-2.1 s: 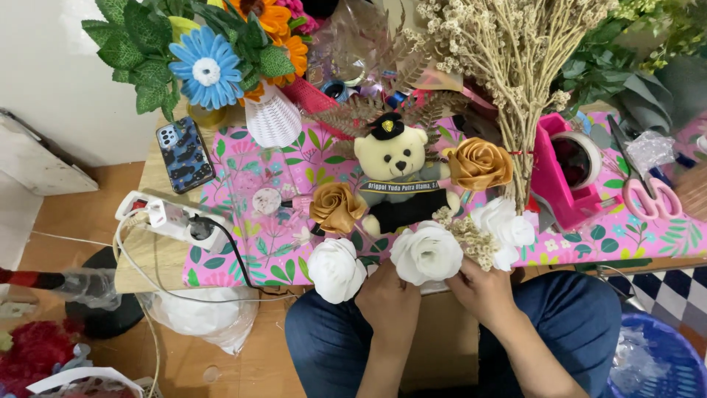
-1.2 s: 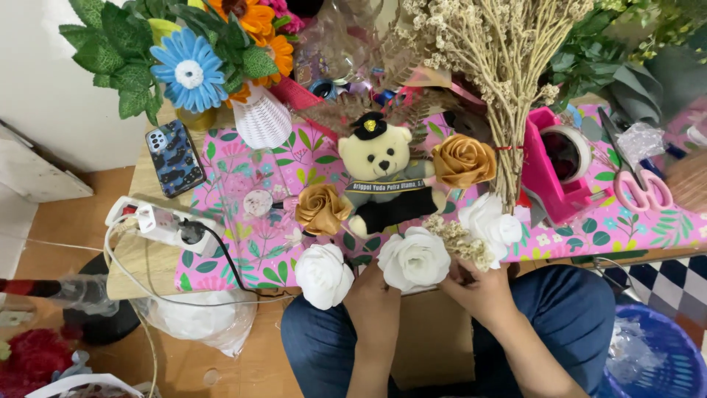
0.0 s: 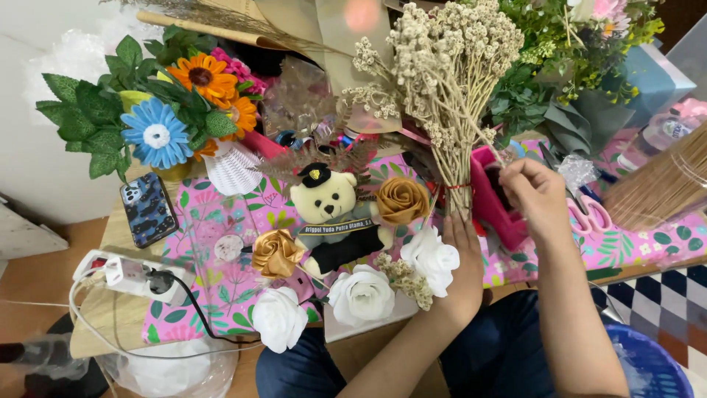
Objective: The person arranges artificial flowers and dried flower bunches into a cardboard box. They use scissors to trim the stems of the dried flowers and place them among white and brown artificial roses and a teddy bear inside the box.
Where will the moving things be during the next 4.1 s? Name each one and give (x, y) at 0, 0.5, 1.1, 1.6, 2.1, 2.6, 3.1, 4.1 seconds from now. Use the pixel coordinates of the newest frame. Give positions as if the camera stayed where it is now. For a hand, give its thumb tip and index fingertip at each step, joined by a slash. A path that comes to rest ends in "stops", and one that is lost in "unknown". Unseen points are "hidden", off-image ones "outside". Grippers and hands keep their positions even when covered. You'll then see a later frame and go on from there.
thin bare dried stalk: (499, 158) (588, 141) (557, 205) (562, 189) stops
left hand: (475, 259)/(467, 224) (490, 253)/(482, 220) (533, 272)/(497, 227) (494, 280)/(477, 249) (469, 248)/(472, 221) (461, 255)/(464, 222) (469, 236)/(462, 209) (461, 246)/(465, 209)
right hand: (505, 175)/(502, 178) (583, 214)/(581, 222) (557, 261)/(555, 267) (567, 190)/(581, 199) (457, 157)/(466, 160) (457, 153)/(463, 152) (463, 148)/(471, 146) (439, 107)/(447, 111)

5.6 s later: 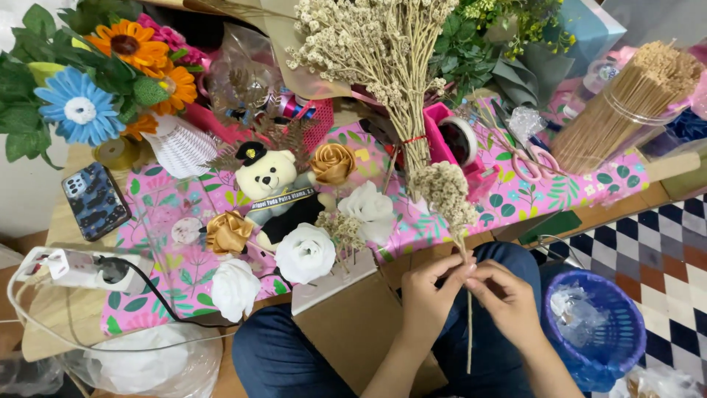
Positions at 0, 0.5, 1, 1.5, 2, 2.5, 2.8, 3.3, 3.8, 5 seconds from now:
dried flower sprig with cream blossoms: (454, 221) (430, 220) (403, 218) (415, 177) (427, 155) (421, 153) (413, 124) (412, 118) (454, 112) (480, 150)
blue-handled cutting pliers: (540, 144) (540, 144) (540, 144) (540, 144) hidden hidden hidden (527, 128) (523, 151) (479, 253)
left hand: (471, 267)/(472, 257) (451, 257)/(453, 257) (436, 272)/(439, 274) (433, 247)/(431, 246) (434, 230)/(436, 227) (431, 215)/(439, 210) (437, 162)/(440, 156) (439, 155)/(441, 150) (458, 186)/(460, 170) (455, 233)/(441, 198)
right hand: (469, 281)/(467, 283) (464, 295)/(447, 290) (514, 229)/(509, 227) (514, 164)/(525, 165) (543, 125)/(538, 124) (540, 126)/(537, 125) (537, 126)/(537, 125) (516, 120)/(530, 109) (507, 126)/(535, 112) (476, 259)/(466, 239)

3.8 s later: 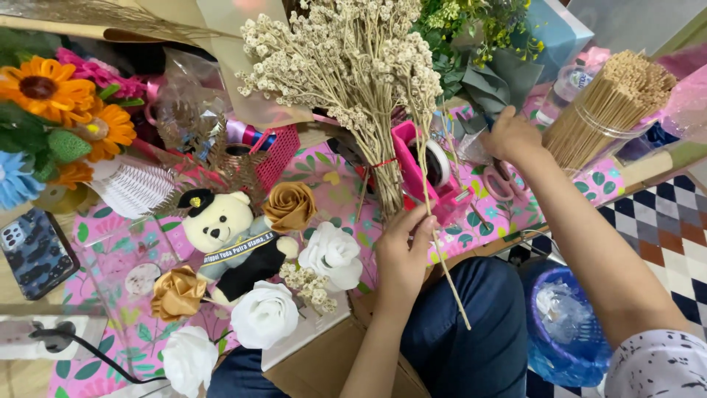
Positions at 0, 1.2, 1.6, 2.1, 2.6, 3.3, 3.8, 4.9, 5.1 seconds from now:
dried flower sprig with cream blossoms: (422, 138) (452, 178) (443, 177) (418, 187) (408, 187) (415, 183) (424, 176) stops
blue-handled cutting pliers: (499, 160) (459, 282) (464, 280) (461, 298) (464, 310) (471, 319) (471, 311) (476, 318) (475, 317)
left hand: (432, 218)/(433, 200) (433, 267)/(415, 232) (443, 280)/(424, 235) (435, 291)/(433, 252) (437, 298)/(426, 252) (443, 304)/(433, 257) (447, 303)/(447, 270) (445, 305)/(449, 275) (448, 304)/(451, 276)
right hand: (482, 136)/(509, 121) (456, 292)/(446, 269) (461, 292)/(455, 271) (459, 308)/(447, 286) (462, 321)/(450, 301) (469, 330)/(457, 306) (471, 325)/(462, 298) (469, 333)/(465, 302) (471, 332)/(463, 298)

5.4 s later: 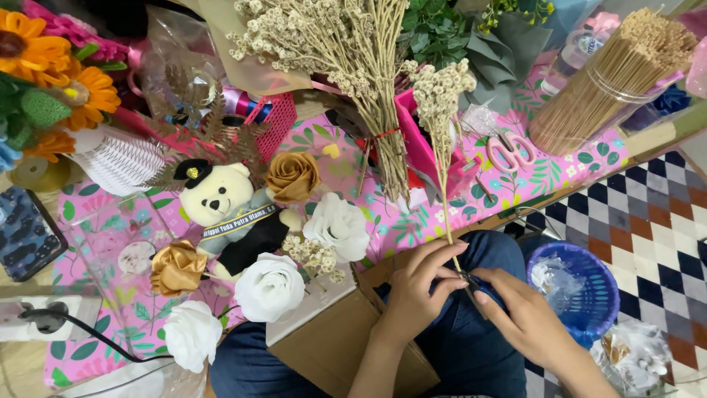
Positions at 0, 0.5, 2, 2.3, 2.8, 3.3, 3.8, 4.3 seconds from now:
teddy bear and rose arrangement on a cardboard base: (265, 272) (265, 272) (265, 272) (265, 272) (265, 272) (265, 272) (290, 290) (315, 324)
dried flower sprig with cream blossoms: (441, 144) (449, 147) (540, 160) (503, 164) (404, 205) (232, 304) (332, 285) (425, 365)
blue-handled cutting pliers: (483, 287) (480, 286) (508, 135) stops
cut piece of dried stem: hidden hidden (497, 259) (494, 205) (490, 121) stops
left hand: (461, 278)/(464, 250) (457, 277)/(463, 250) (446, 271)/(434, 251) (418, 283)/(414, 277) (383, 349)/(386, 344) (271, 374)/(243, 346) (304, 371)/(252, 340) (328, 394)/(254, 382)
right hand: (478, 297)/(469, 278) (469, 295)/(473, 277) (510, 273)/(492, 275) (534, 186)/(524, 194) (394, 320)/(389, 309) (276, 328)/(270, 319) (307, 338)/(298, 332) (345, 361)/(325, 355)

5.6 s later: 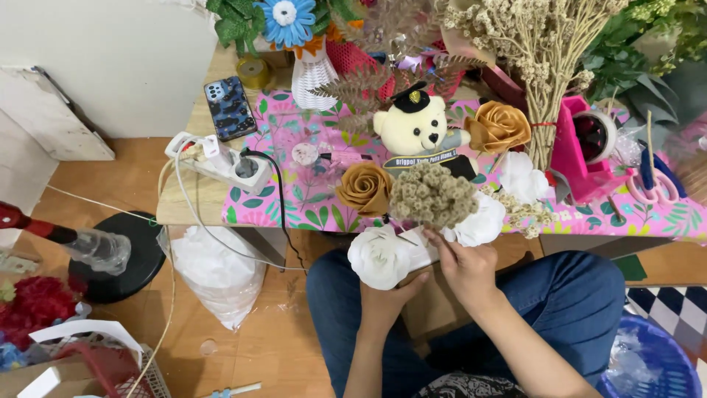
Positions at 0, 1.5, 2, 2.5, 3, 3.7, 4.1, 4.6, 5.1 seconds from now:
teddy bear and rose arrangement on a cardboard base: (436, 219) (428, 221) (427, 219) (427, 219) (432, 217) (431, 221) (429, 220) (429, 218) (418, 212)
dried flower sprig with cream blossoms: (433, 199) (442, 194) (441, 212) (428, 206) (461, 215) (432, 227) (427, 247) (424, 238) (417, 230)
left hand: (426, 274)/(405, 244) (421, 276)/(402, 247) (420, 275)/(402, 247) (420, 274)/(405, 248) (425, 276)/(396, 242) (425, 276)/(386, 237) (422, 275)/(392, 249) (420, 271)/(396, 245) (387, 268)/(364, 249)
right hand: (436, 236)/(441, 251) (442, 239)/(451, 254) (448, 238)/(454, 257) (441, 238)/(440, 240) (434, 235)/(442, 237) (435, 246)/(444, 250) (440, 241)/(450, 254) (437, 245)/(451, 267) (429, 249)/(449, 262)

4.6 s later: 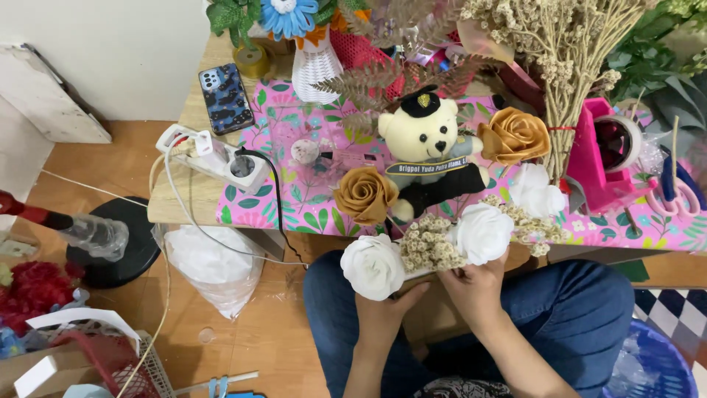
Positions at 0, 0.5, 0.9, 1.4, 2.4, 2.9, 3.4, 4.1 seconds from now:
teddy bear and rose arrangement on a cardboard base: (436, 227) (425, 220) (432, 220) (488, 209) (456, 211) (454, 211) (453, 206) (454, 212)
dried flower sprig with cream blossoms: (430, 245) (423, 237) (429, 233) (480, 222) (441, 224) (431, 223) stops
left hand: (425, 283)/(401, 253) (390, 279)/(366, 258) (405, 257)/(391, 244) (435, 242)/(413, 224) (454, 251)/(444, 252) (445, 246)/(444, 247) (441, 240)/(441, 242) (442, 243)/(443, 252)
right hand: (444, 253)/(458, 278) (435, 258)/(455, 274) (439, 249)/(451, 240) (501, 260)/(515, 255) (478, 238)/(483, 252) (471, 239)/(470, 253) (472, 241)/(467, 250) (475, 238)/(479, 219)

